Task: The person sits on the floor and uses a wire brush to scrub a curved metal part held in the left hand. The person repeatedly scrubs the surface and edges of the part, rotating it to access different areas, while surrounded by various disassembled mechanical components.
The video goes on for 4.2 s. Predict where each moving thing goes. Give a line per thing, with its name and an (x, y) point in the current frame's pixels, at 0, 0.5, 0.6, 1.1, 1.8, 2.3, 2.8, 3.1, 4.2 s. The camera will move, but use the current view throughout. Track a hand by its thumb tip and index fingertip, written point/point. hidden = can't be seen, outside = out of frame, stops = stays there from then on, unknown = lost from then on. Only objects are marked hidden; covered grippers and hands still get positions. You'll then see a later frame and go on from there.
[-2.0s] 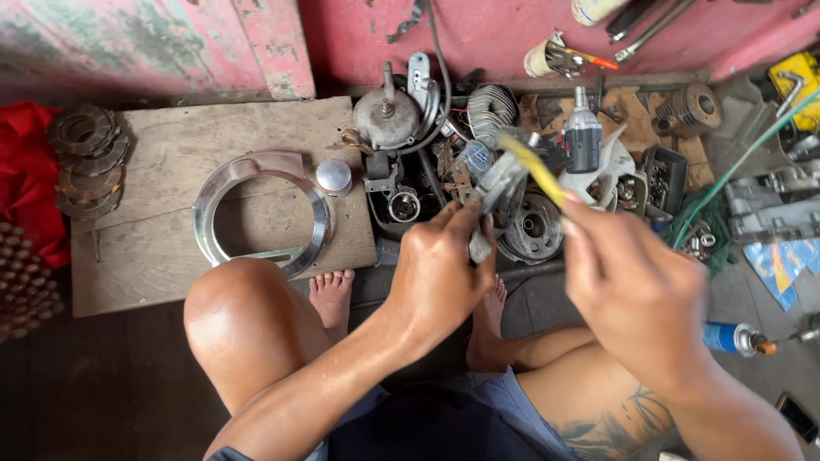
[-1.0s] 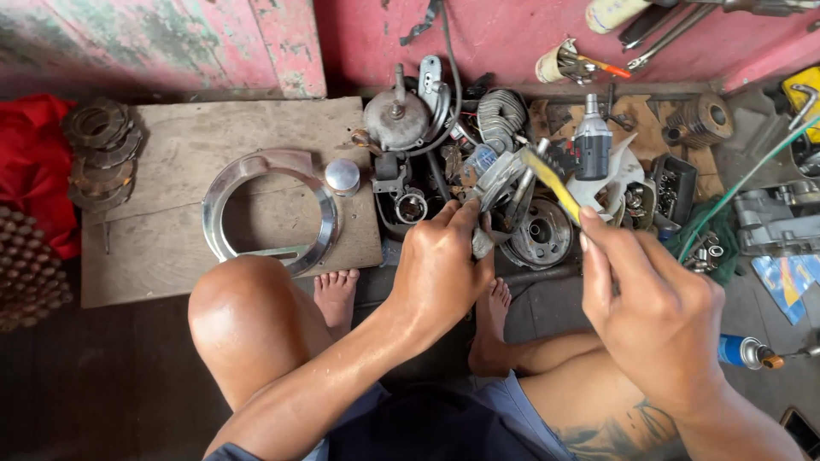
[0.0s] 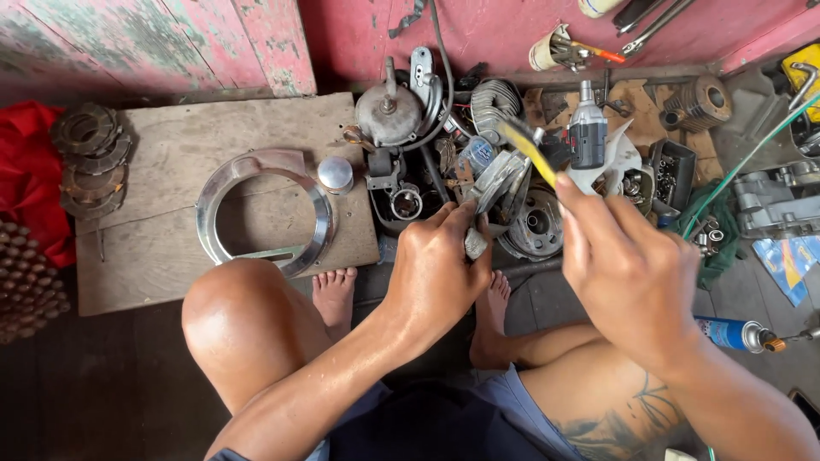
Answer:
curved gray metal brake shoe: (492, 190) (478, 181) (475, 183) (484, 191) (479, 186) (492, 198) (486, 186) (484, 192) (520, 224)
yellow-handled wire brush: (536, 159) (535, 190) (528, 188) (528, 174) (534, 192) (522, 179) (545, 189) (550, 198) (607, 136)
left hand: (480, 226)/(478, 209) (464, 228)/(470, 206) (466, 222)/(469, 200) (477, 229)/(476, 213) (467, 255)/(467, 203) (481, 262)/(474, 204) (455, 244)/(465, 193) (465, 248)/(474, 199) (564, 308)/(510, 192)
right hand: (576, 206)/(563, 182) (578, 238)/(568, 224) (568, 232)/(558, 217) (568, 220)/(557, 202) (578, 240)/(567, 222) (558, 219)/(552, 198) (578, 228)/(573, 211) (582, 231)/(576, 212) (597, 182)/(579, 189)

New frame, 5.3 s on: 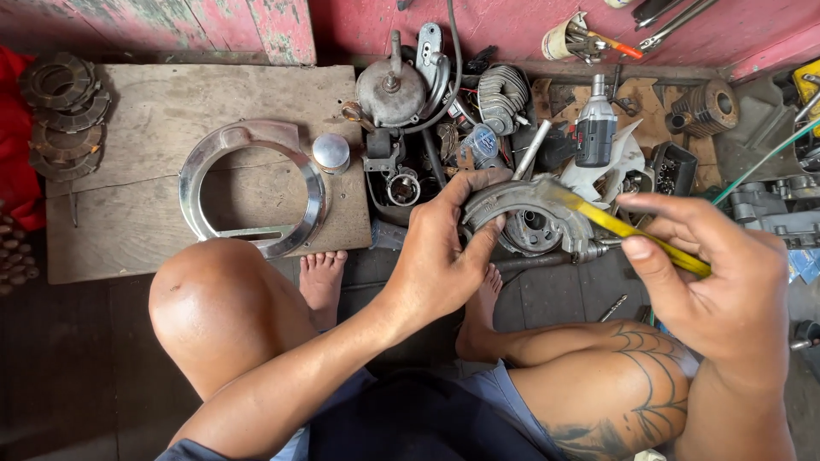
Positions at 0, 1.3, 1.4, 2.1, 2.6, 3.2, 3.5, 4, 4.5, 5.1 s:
curved gray metal brake shoe: (523, 200) (503, 209) (496, 221) (519, 273) (464, 194) (462, 144) (464, 148) (483, 148) (478, 151) (468, 158)
yellow-handled wire brush: (612, 224) (576, 222) (607, 202) (539, 194) (564, 206) (522, 239) (507, 228) (587, 239) (510, 235) (544, 236)
left hand: (496, 221)/(507, 180) (492, 202)/(509, 212) (501, 214)/(511, 249) (505, 326)/(490, 304) (444, 157)/(477, 121) (459, 147)/(491, 144) (467, 158)/(483, 144) (485, 158)/(500, 144) (477, 161)/(496, 155) (457, 147)/(492, 123)
right hand: (628, 237)/(632, 201) (571, 259)/(585, 217) (629, 222)/(611, 219) (537, 233)/(531, 233) (542, 244)/(537, 240) (559, 275)/(534, 239) (569, 276)/(523, 239) (613, 267)/(599, 234) (554, 264)/(529, 241) (553, 257)/(547, 234)

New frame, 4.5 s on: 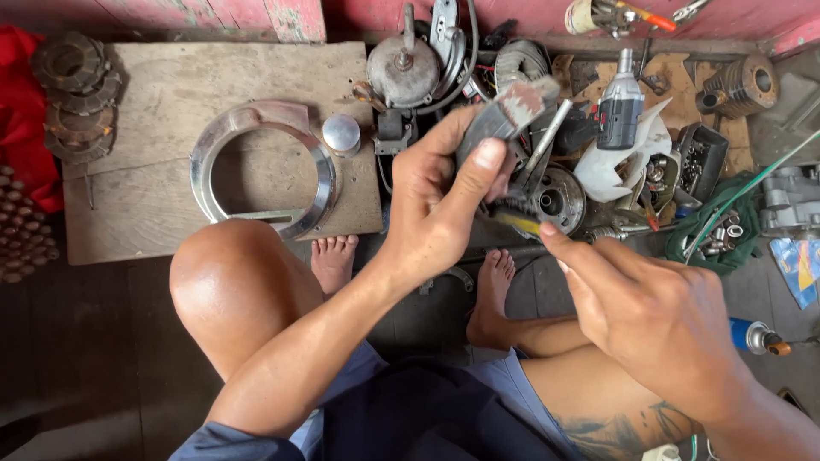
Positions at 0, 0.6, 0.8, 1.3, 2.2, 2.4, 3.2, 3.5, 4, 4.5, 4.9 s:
curved gray metal brake shoe: (496, 134) (485, 142) (496, 142) (481, 149) (473, 141) (471, 140) (488, 151) (501, 149) (490, 151) (496, 146) (486, 146)
yellow-handled wire brush: (527, 224) (564, 227) (535, 219) (543, 225) (540, 227) (570, 201) (531, 224) (536, 224) (530, 223) (536, 222) (550, 226)
left hand: (495, 146)/(515, 140) (472, 130)/(513, 103) (486, 141)/(525, 95) (461, 127)/(498, 83) (461, 141)/(499, 121) (457, 128)/(495, 99) (478, 134)/(516, 94) (492, 138)/(527, 97) (481, 133)/(512, 81) (484, 133)/(518, 89) (474, 138)/(496, 81)
right hand: (574, 256)/(547, 231) (573, 248)/(567, 224) (562, 238)/(560, 233) (553, 251)/(554, 236) (552, 249)/(554, 229) (581, 226)/(594, 211) (554, 253)/(553, 240) (563, 253)/(560, 236) (559, 251)/(553, 235) (562, 247)/(557, 234) (566, 246)/(562, 231)

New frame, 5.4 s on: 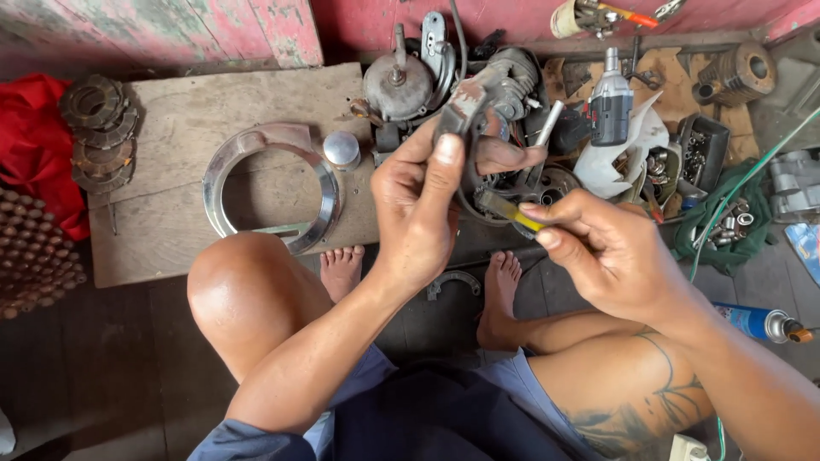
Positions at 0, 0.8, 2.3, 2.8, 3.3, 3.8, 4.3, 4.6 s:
curved gray metal brake shoe: (466, 149) (506, 137) (461, 148) (446, 133) (472, 158) (476, 148) (469, 141) (485, 139)
left hand: (455, 142)/(489, 123) (502, 125)/(547, 115) (440, 139)/(490, 99) (431, 159)/(475, 120) (479, 184)/(500, 167) (486, 169)/(508, 139) (463, 138)/(486, 93) (491, 154)/(514, 134)
right hand: (544, 237)/(551, 241) (557, 258)/(552, 241) (535, 244)/(525, 219) (546, 248)/(539, 240) (551, 247)/(541, 231) (558, 248)/(541, 230) (554, 246)/(535, 223) (564, 248)/(543, 229)

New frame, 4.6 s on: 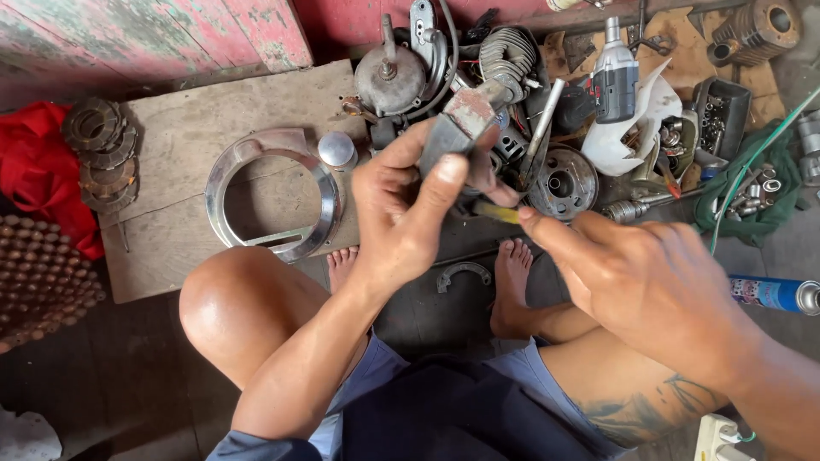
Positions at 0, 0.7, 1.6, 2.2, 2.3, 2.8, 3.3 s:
curved gray metal brake shoe: (454, 143) (459, 144) (454, 179) (416, 194) (403, 196) (412, 171) (417, 175)
yellow-handled wire brush: (507, 215) (509, 220) (547, 228) (539, 247) (539, 248) (496, 225) (492, 223)
left hand: (459, 162)/(487, 135) (461, 167)/(493, 113) (440, 148)/(479, 100) (391, 139)/(448, 161) (381, 146)/(433, 167) (427, 171)/(442, 200) (410, 159)/(430, 203)
right hand: (558, 244)/(535, 225) (558, 248)/(539, 233) (598, 263)/(580, 238) (564, 272)/(551, 239) (562, 275)/(550, 241) (530, 238)/(537, 257) (527, 241)/(529, 244)

